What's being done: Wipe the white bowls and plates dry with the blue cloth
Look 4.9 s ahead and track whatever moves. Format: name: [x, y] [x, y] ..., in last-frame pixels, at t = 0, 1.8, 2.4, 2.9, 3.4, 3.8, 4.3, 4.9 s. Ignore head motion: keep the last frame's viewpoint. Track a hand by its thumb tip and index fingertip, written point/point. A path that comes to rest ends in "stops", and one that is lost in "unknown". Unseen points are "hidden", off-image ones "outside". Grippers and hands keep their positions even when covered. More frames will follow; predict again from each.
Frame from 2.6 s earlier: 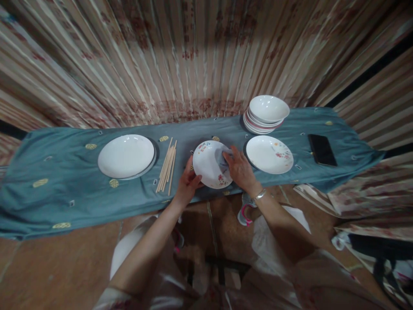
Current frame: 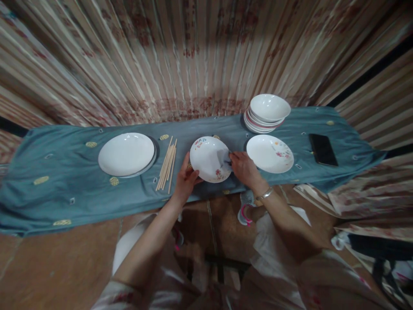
blue cloth: [226, 158] [195, 165] [195, 160] [204, 152] [218, 152] [223, 157] [224, 164] [218, 181]
left hand: [203, 170]/[187, 154] [195, 162]/[195, 154] [210, 176]/[197, 156] [212, 178]/[194, 154] stops
right hand: [233, 162]/[227, 160] [195, 162]/[196, 158] [195, 155]/[193, 144] [206, 149]/[202, 137] [221, 150]/[219, 139] [227, 156]/[223, 150] [228, 167]/[224, 168] [217, 176]/[210, 173]

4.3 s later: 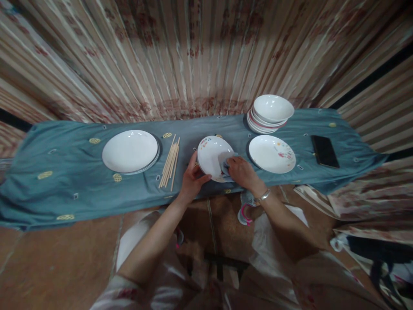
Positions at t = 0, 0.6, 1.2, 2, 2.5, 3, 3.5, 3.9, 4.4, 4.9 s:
blue cloth: [226, 163] [220, 180] [206, 159] [220, 172] [214, 177] [202, 161] [206, 155] [210, 152] [217, 154] [223, 156]
right hand: [230, 166]/[226, 167] [219, 175]/[212, 172] [209, 164]/[202, 152] [224, 171]/[224, 170] [213, 173]/[202, 169] [204, 160]/[198, 149] [209, 150]/[202, 142] [212, 148]/[205, 140] [220, 149]/[213, 143] [228, 156]/[220, 149]

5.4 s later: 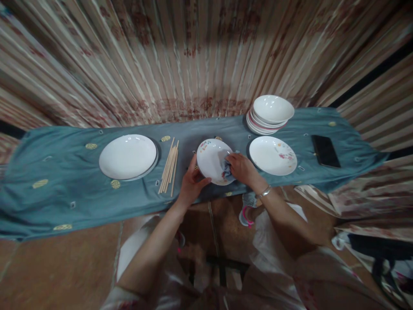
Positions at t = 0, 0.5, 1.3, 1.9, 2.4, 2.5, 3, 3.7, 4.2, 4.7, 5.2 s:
blue cloth: [226, 166] [226, 178] [210, 172] [217, 170] [217, 178] [216, 178] [206, 163] [223, 169] [227, 185] [211, 182] [207, 162]
left hand: [213, 179]/[196, 154] [214, 179]/[194, 153] [213, 179]/[197, 154] [214, 179]/[197, 154] [214, 179]/[195, 154] [214, 178]/[195, 154] [213, 179]/[196, 154] [214, 179]/[195, 154] [204, 167]/[198, 153] [200, 166]/[201, 154] [207, 168]/[199, 154]
right hand: [230, 164]/[225, 163] [228, 177]/[223, 174] [213, 172]/[201, 163] [221, 170]/[213, 161] [219, 175]/[208, 168] [217, 174]/[206, 168] [210, 163]/[200, 154] [227, 166]/[221, 162] [221, 179]/[218, 175] [205, 175]/[208, 174] [206, 159]/[201, 149]

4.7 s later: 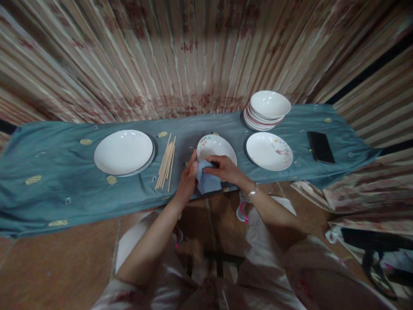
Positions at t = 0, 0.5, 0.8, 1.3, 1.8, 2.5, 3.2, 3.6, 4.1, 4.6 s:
white floral plate: [217, 156] [217, 157] [215, 159] [217, 158] [217, 155] [216, 152] [215, 148] [211, 150] [209, 149] [208, 148]
blue cloth: [207, 177] [204, 158] [211, 158] [221, 165] [221, 168] [244, 135] [207, 152] [215, 146] [219, 145] [224, 143]
left hand: [196, 161]/[198, 149] [203, 164]/[196, 150] [208, 171]/[196, 151] [213, 175]/[201, 151] [212, 169]/[203, 153] [214, 163]/[210, 163] [209, 156]/[203, 159] [208, 156]/[203, 158] [205, 155]/[201, 156] [202, 154]/[198, 155]
right hand: [201, 171]/[205, 170] [203, 155]/[198, 145] [213, 154]/[207, 148] [222, 166]/[214, 165] [223, 176]/[213, 167] [242, 139]/[239, 127] [205, 164]/[201, 142] [218, 148]/[213, 130] [225, 141]/[219, 125] [230, 136]/[224, 123]

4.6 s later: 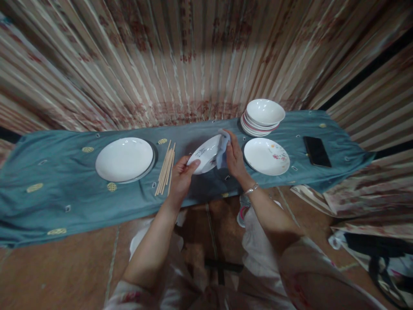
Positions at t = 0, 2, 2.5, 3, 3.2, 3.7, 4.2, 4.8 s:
left hand: [201, 160]/[198, 161] [204, 164]/[201, 161] [201, 162]/[193, 149] [198, 158]/[197, 158] [197, 158]/[197, 157] [195, 159]/[196, 158] [195, 157]/[196, 156] [190, 155]/[191, 161]

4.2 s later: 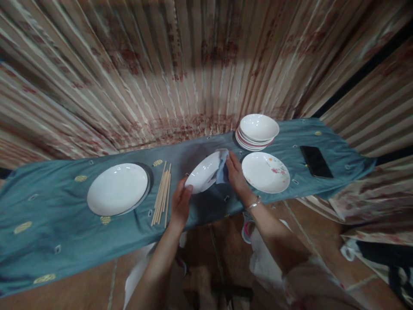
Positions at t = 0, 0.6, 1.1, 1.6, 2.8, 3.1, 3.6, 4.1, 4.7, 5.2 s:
white floral plate: [206, 171] [197, 175] [194, 175] [200, 172] [192, 180] [191, 180] [190, 179] [190, 179] [194, 173] [199, 171]
blue cloth: [222, 168] [212, 168] [211, 173] [219, 168] [206, 170] [206, 171] [209, 181] [209, 182] [213, 170] [215, 167]
left hand: [191, 184]/[193, 180] [186, 182]/[188, 186] [179, 181]/[184, 182] unknown
right hand: [226, 156]/[219, 151] [218, 160]/[210, 151] [215, 162]/[209, 159] [223, 156]/[216, 153] [210, 165]/[203, 152] [212, 166]/[206, 154] [214, 171]/[209, 166] [213, 172]/[208, 168] [215, 161]/[211, 154] [218, 158]/[212, 149]

